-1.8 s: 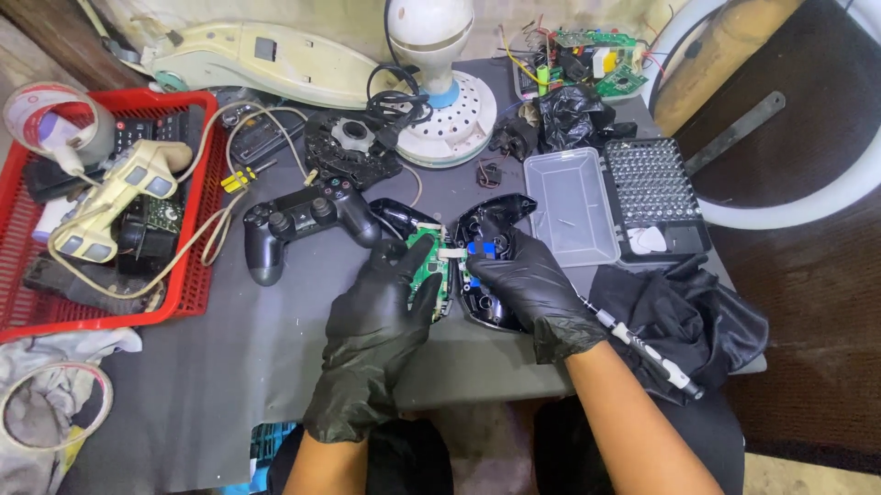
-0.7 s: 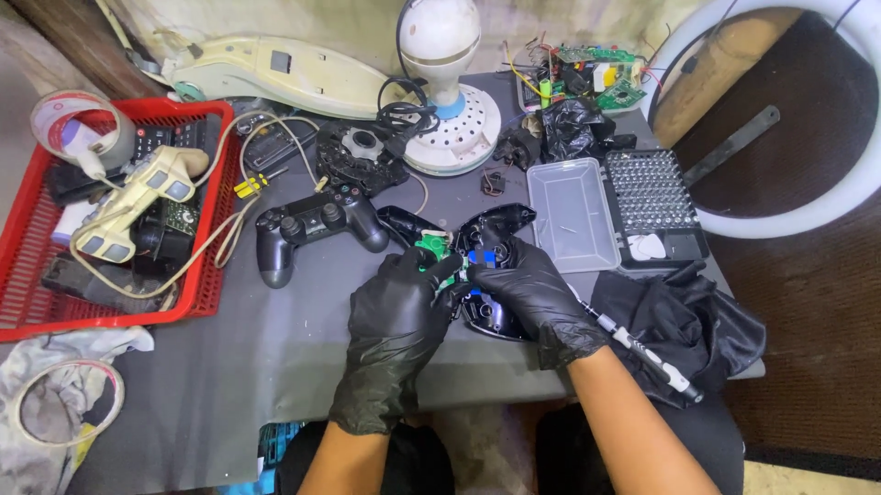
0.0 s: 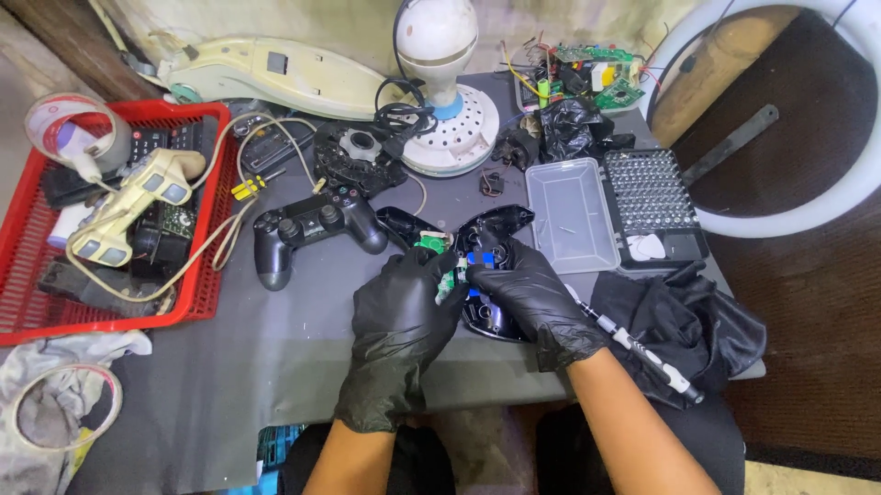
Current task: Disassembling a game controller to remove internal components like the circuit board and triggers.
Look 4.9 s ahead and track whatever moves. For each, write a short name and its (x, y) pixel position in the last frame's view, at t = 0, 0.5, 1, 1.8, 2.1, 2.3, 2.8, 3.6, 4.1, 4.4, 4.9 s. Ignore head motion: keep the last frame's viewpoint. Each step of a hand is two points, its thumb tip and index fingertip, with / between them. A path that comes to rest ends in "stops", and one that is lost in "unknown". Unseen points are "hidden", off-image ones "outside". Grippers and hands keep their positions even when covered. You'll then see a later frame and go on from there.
left hand: (460, 289)/(458, 256) (438, 282)/(448, 251) (446, 271)/(452, 245) (446, 264)/(454, 244) (442, 265)/(450, 253) (434, 272)/(443, 260) (449, 267)/(450, 262) (439, 269)/(447, 262) stops

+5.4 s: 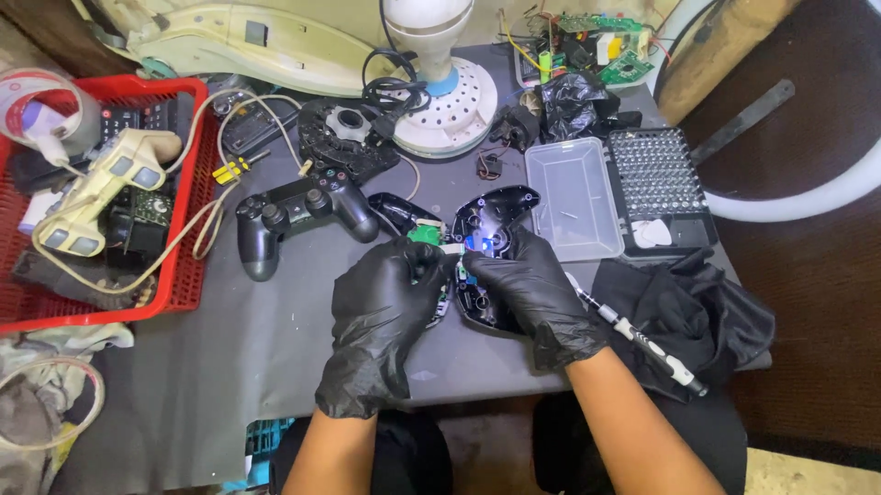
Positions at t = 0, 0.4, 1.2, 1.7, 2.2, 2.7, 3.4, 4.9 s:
controller front half with green circuit board: (424, 243) (426, 254) (423, 272) (423, 272) (422, 247) (422, 249) (430, 251) (430, 251)
left hand: (440, 266)/(437, 267) (442, 263)/(440, 258) (408, 259)/(387, 232) (403, 248)/(382, 237) (428, 292)/(447, 271) (421, 289)/(425, 262) (442, 293)/(452, 281) (519, 297)/(542, 268)
right hand: (445, 258)/(469, 250) (450, 263)/(482, 254) (459, 251)/(483, 250) (454, 248)/(483, 240) (450, 249)/(477, 241) (508, 248)/(494, 232) (524, 273)/(525, 255) (713, 238)/(704, 232)

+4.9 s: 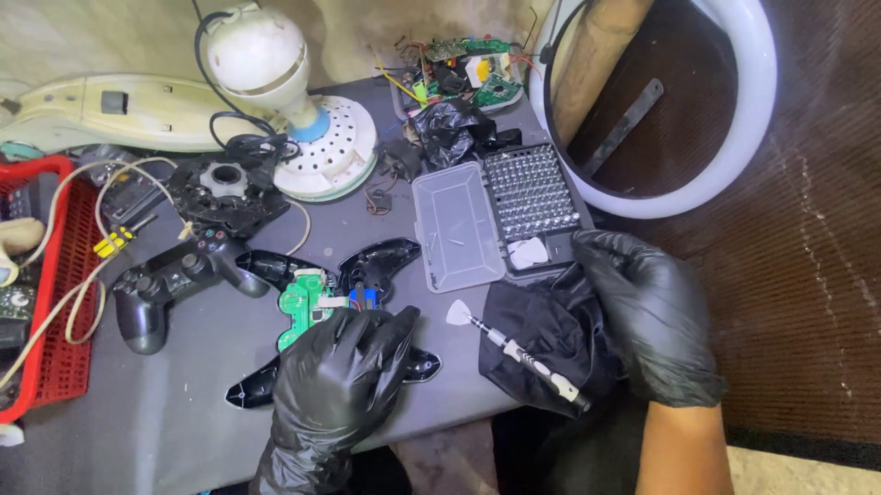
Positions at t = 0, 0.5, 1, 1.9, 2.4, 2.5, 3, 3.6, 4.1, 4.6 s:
white and black precision screwdriver: (531, 363) (531, 363) (531, 363) (531, 363) (486, 326) (487, 326) (470, 341) (484, 335) (522, 334) (474, 326)
black cloth: (553, 334) (553, 334) (553, 334) (553, 334) (553, 334) (553, 334) (553, 334) (555, 330) (523, 358) (558, 323)
left hand: (394, 338)/(411, 306) (399, 335)/(415, 306) (398, 334)/(413, 309) (334, 333)/(350, 301) (330, 359)/(335, 315) (329, 350)/(348, 311) (392, 360)/(401, 335) (500, 391)/(480, 359) (463, 375)/(466, 338) (428, 364)/(426, 325)
right hand: (578, 250)/(577, 243) (570, 250)/(566, 244) (554, 256)/(551, 246) (467, 296)/(456, 267) (482, 337)/(490, 321) (486, 340)/(478, 311) (476, 360)/(449, 334) (472, 304)/(465, 289) (523, 314)/(512, 287) (491, 327)/(467, 303)

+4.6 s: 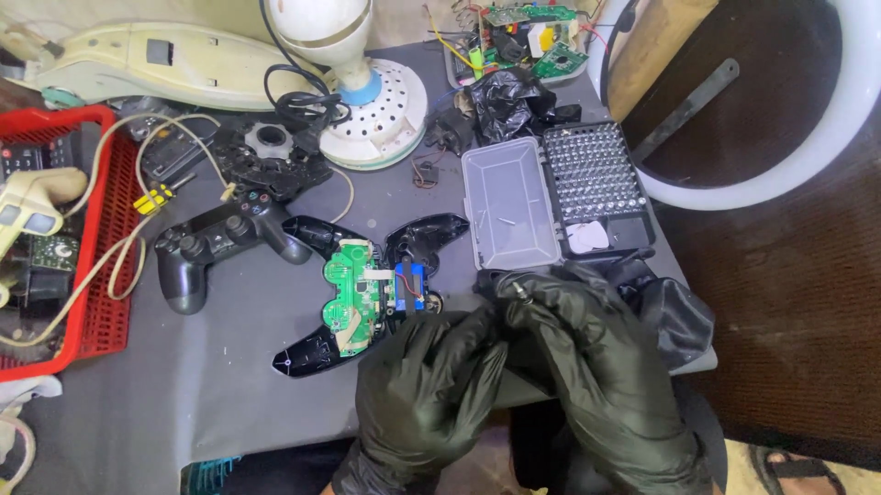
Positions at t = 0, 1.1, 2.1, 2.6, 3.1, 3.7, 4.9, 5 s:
white and black precision screwdriver: (540, 311) (436, 330) (434, 308) (496, 298) (503, 292) (587, 264) (562, 265) (561, 266)
black cloth: (640, 313) (615, 342) (615, 342) (615, 342) (615, 342) (615, 342) (570, 341) (568, 342)
left hand: (491, 347)/(491, 306) (378, 327)/(391, 303) (374, 287)/(373, 273) (428, 296)/(419, 271) (405, 282)/(394, 253) (400, 274)/(393, 257) (533, 363)/(532, 318) (536, 364)/(530, 312)
right hand: (554, 313)/(528, 286) (468, 308)/(440, 253) (466, 328)/(488, 310) (483, 281)/(468, 273) (475, 277)/(462, 291) (545, 237)/(538, 232) (523, 261)/(522, 242) (523, 262)/(521, 244)

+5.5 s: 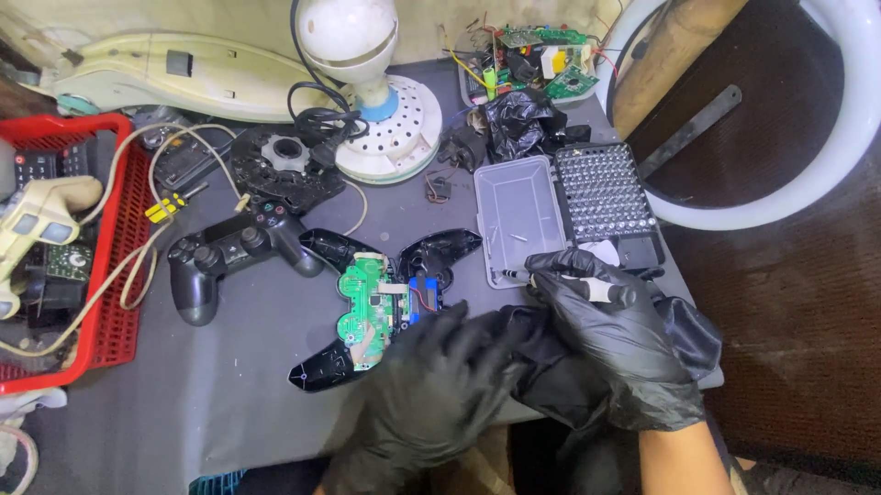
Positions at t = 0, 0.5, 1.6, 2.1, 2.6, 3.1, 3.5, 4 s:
white and black precision screwdriver: (575, 286) (572, 285) (591, 277) (597, 272) (602, 273) (622, 270) (619, 273) (613, 270)
left hand: (516, 377)/(518, 318) (400, 307)/(419, 277) (443, 321)/(453, 286) (449, 317)/(460, 289) (482, 317)/(482, 301) (498, 281)/(495, 259) (495, 270)/(505, 251) (486, 270)/(487, 252)
right hand: (540, 279)/(536, 264) (532, 275)/(531, 262) (560, 262)/(558, 250) (562, 253)/(570, 246) (578, 256)/(576, 242) (620, 264)/(615, 251) (589, 259)/(592, 235) (604, 262)/(612, 229)

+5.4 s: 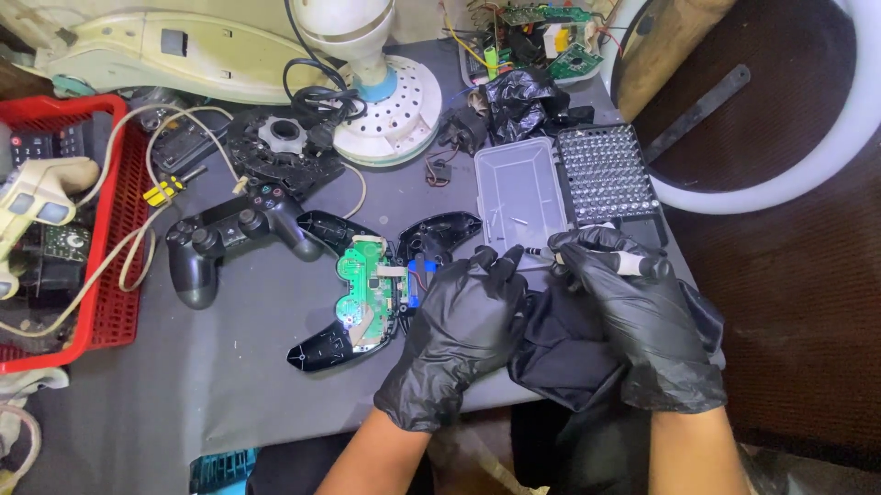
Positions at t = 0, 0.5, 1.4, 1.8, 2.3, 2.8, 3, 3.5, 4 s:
white and black precision screwdriver: (602, 260) (615, 255) (584, 276) (552, 287) (527, 308) (515, 296) (514, 292) (506, 285) (547, 281)
left hand: (523, 305)/(521, 278) (513, 300)/(509, 279) (445, 291)/(473, 276) (441, 307)/(456, 294) (426, 319)/(431, 320) (428, 308)/(436, 292) (454, 311)/(445, 285) (443, 308)/(434, 290) (383, 278)/(360, 258)
right hand: (565, 242)/(596, 202) (596, 237)/(609, 224) (536, 308)/(554, 273) (500, 331)/(520, 284) (497, 327)/(499, 318) (466, 307)/(497, 296) (472, 311)/(498, 291) (466, 302)/(488, 283) (493, 268)/(519, 267)

